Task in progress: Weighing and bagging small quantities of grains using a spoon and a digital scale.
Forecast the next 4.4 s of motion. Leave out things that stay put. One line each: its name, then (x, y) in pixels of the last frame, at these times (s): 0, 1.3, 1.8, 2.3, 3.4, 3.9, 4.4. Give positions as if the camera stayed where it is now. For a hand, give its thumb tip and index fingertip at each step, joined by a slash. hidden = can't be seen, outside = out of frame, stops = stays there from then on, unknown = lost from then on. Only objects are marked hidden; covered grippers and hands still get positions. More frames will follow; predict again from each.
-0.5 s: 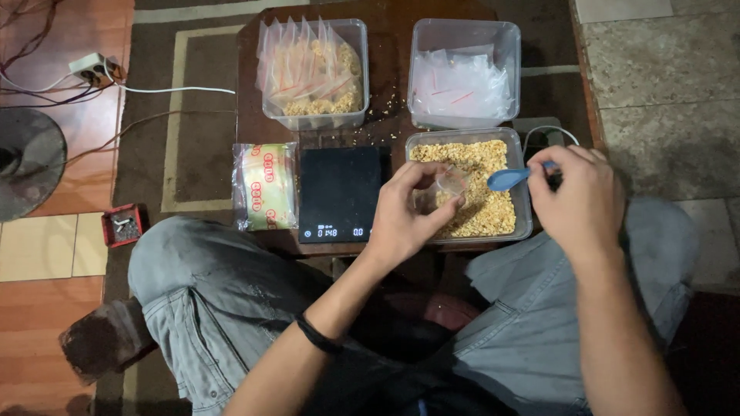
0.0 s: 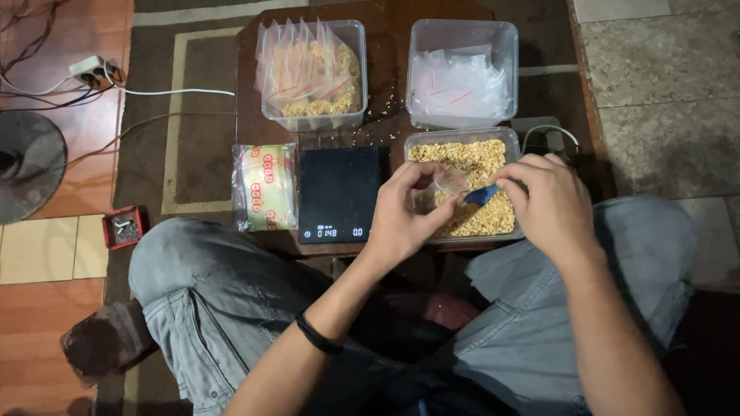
blue plastic spoon: (489, 192) (490, 193) (501, 181) (492, 164) (517, 174) (515, 171) (499, 168)
right hand: (504, 183)/(499, 181) (505, 185)/(503, 185) (517, 176)/(515, 176) (520, 162)/(517, 153) (537, 175)/(529, 169) (531, 173)/(522, 169) (528, 163)/(519, 159)

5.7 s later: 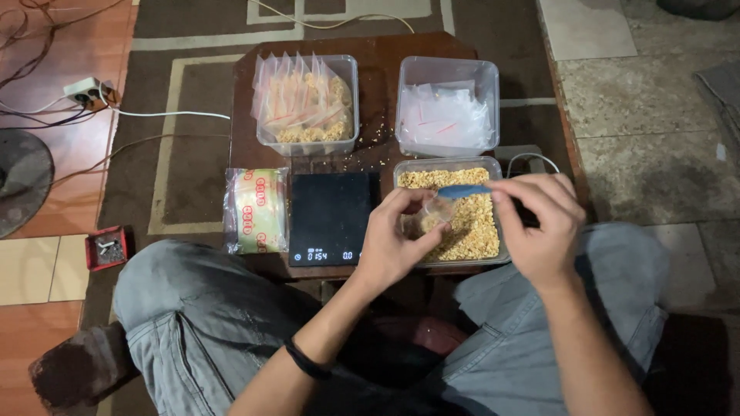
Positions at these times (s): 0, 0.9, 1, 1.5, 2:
blue plastic spoon: (474, 190) (473, 198) (480, 191) (483, 180) (461, 218)
right hand: (501, 187)/(491, 183) (494, 201)/(486, 195) (506, 195)/(497, 187) (509, 185)/(502, 180) (474, 214)/(471, 211)

